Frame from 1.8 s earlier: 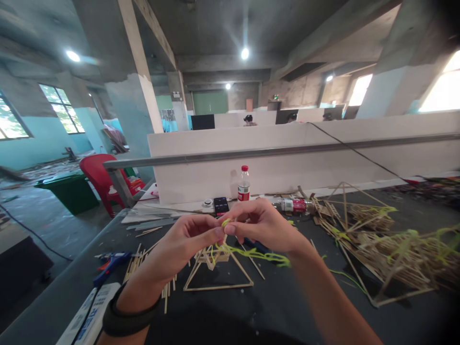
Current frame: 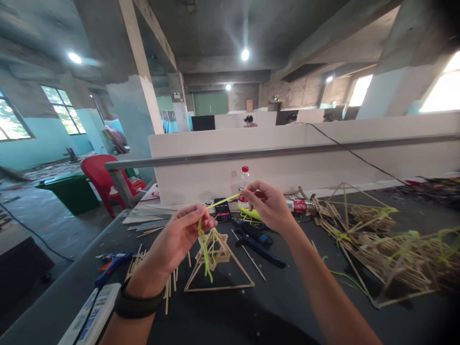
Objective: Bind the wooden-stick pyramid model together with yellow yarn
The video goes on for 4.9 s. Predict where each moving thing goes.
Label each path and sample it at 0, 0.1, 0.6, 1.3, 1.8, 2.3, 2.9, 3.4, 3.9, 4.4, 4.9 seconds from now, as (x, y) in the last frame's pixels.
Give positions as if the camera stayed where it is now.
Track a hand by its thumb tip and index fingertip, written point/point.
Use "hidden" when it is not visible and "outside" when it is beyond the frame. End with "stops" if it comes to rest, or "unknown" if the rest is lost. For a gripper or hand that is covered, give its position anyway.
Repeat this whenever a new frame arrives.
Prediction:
yellow yarn strand: (214, 204) (211, 201) (217, 218) (215, 221) (216, 223) (218, 223) (220, 221) (217, 214) (220, 223) (213, 212) (212, 234)
left hand: (205, 208)/(206, 220) (198, 204)/(199, 213) (214, 213)/(217, 225) (213, 215)/(217, 226) (211, 214)/(217, 225) (214, 216)/(221, 225) (217, 224)/(223, 217) (213, 212)/(214, 208) (217, 226)/(221, 209) (204, 206)/(208, 218) (216, 213)/(220, 226)
right hand: (243, 192)/(247, 198) (238, 197)/(242, 202) (226, 225)/(231, 229) (221, 220)/(225, 222) (217, 217)/(220, 221) (221, 210)/(225, 214) (221, 201)/(223, 212) (225, 198)/(226, 206) (223, 210)/(226, 217) (222, 210)/(228, 217) (219, 228)/(220, 236)

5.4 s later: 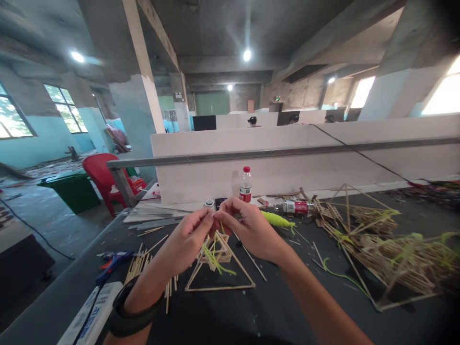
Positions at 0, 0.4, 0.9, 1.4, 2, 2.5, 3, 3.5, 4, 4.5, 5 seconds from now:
yellow yarn strand: (215, 240) (215, 234) (220, 218) (224, 219) (222, 223) (226, 223) (227, 226) (226, 231) (216, 228) (220, 218) (219, 204)
left hand: (215, 214)/(218, 231) (218, 212)/(221, 226) (219, 212)/(220, 216) (222, 218)/(224, 219) (217, 222)/(224, 220) (221, 224)/(227, 226) (228, 226)/(228, 219) (225, 226)/(222, 222) (214, 214)/(206, 212) (216, 210)/(206, 209) (211, 206)/(206, 208)
right hand: (220, 212)/(225, 223) (220, 207)/(221, 218) (222, 200)/(224, 213) (221, 199)/(224, 212) (220, 202)/(222, 211) (223, 200)/(224, 207) (225, 197)/(224, 210) (224, 199)/(220, 216) (220, 215)/(212, 216) (225, 208)/(220, 213) (237, 196)/(233, 202)

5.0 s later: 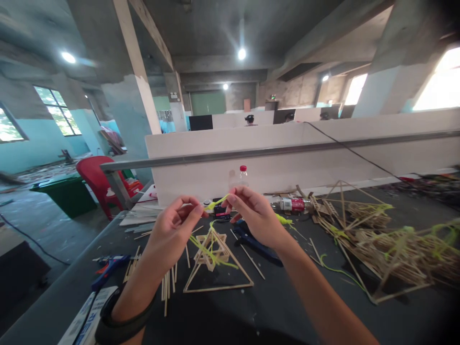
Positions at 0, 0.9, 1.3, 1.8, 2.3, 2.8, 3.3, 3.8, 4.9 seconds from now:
yellow yarn strand: (213, 205) (213, 239) (217, 218) (217, 224) (214, 217) (210, 218) (212, 216) (214, 215) (223, 225)
left hand: (205, 207)/(200, 209) (217, 217)/(220, 212) (215, 215)/(216, 210) (213, 214)/(214, 212) (211, 213)/(212, 212) (206, 212)/(205, 213) (201, 208)/(200, 205) (204, 211)/(202, 206) (220, 220)/(229, 215)
right hand: (231, 196)/(228, 202) (218, 225)/(208, 213) (224, 222)/(221, 222) (234, 218)/(238, 214) (211, 227)/(202, 213) (215, 230)/(218, 228) (223, 227)/(225, 225) (227, 221)/(228, 220) (229, 219)/(219, 215)

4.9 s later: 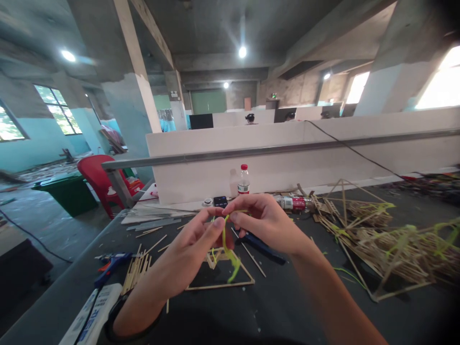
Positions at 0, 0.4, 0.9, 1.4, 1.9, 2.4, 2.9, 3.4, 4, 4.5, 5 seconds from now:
yellow yarn strand: (225, 223) (229, 220) (219, 224) (213, 222) (204, 209) (198, 230) (206, 231) (209, 219) (208, 225) (211, 222) (214, 223)
left hand: (222, 218)/(231, 213) (224, 224)/(232, 226) (214, 215)/(209, 243) (209, 219)/(196, 245) (187, 203)/(179, 224) (206, 205)/(207, 224) (210, 216)/(217, 236) (211, 211)/(215, 227) (211, 213)/(218, 222) (223, 226)/(223, 220) (222, 228)/(220, 221)
right hand: (231, 217)/(221, 213) (224, 234)/(213, 221) (221, 231)/(215, 226) (222, 220)/(218, 223) (222, 217)/(218, 219) (218, 229)/(209, 231) (217, 228)/(217, 228) (216, 219)/(220, 222) (215, 227)/(221, 225) (223, 223)/(224, 220) (225, 221)/(224, 221)

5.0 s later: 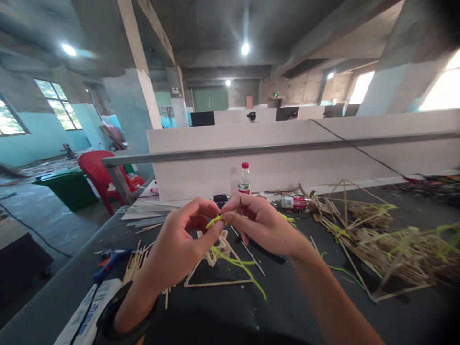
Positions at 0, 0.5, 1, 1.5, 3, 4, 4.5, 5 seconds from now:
yellow yarn strand: (215, 220) (220, 227) (225, 203) (219, 220) (221, 205) (221, 204) (215, 205) (216, 201)
left hand: (223, 226)/(221, 218) (220, 225)/(229, 225) (219, 223)/(232, 214) (220, 218)/(225, 214) (216, 207)/(219, 204) (211, 207)/(213, 203) (209, 204)/(211, 202) (203, 201)/(204, 198)
right hand: (226, 219)/(225, 218) (227, 211)/(222, 211) (228, 211)/(221, 193) (226, 214)/(220, 208) (230, 210)/(222, 190) (231, 211)/(227, 203) (223, 211)/(218, 206) (231, 205)/(236, 204)

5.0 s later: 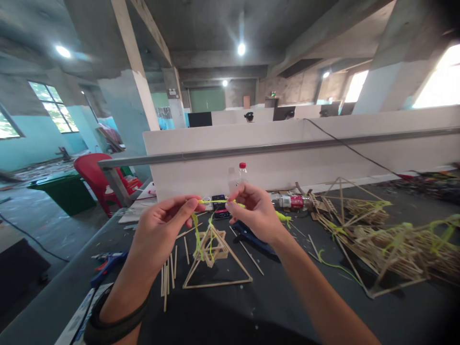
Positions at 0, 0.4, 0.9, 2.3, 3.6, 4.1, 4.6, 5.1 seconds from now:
yellow yarn strand: (211, 202) (216, 214) (212, 229) (204, 219) (211, 208) (212, 210) (210, 210) (203, 214)
left hand: (198, 203)/(200, 199) (212, 214)/(214, 214) (218, 221)/(219, 237) (199, 210)/(194, 238) (193, 205)/(190, 230) (194, 209)/(190, 237) (200, 223)/(204, 236) (206, 220)/(212, 222)
right hand: (226, 206)/(231, 205) (231, 204)/(227, 202) (221, 220)/(216, 216) (204, 231)/(198, 229) (236, 208)/(234, 212) (243, 206)/(242, 209) (239, 195)/(238, 192) (202, 237)/(200, 220)

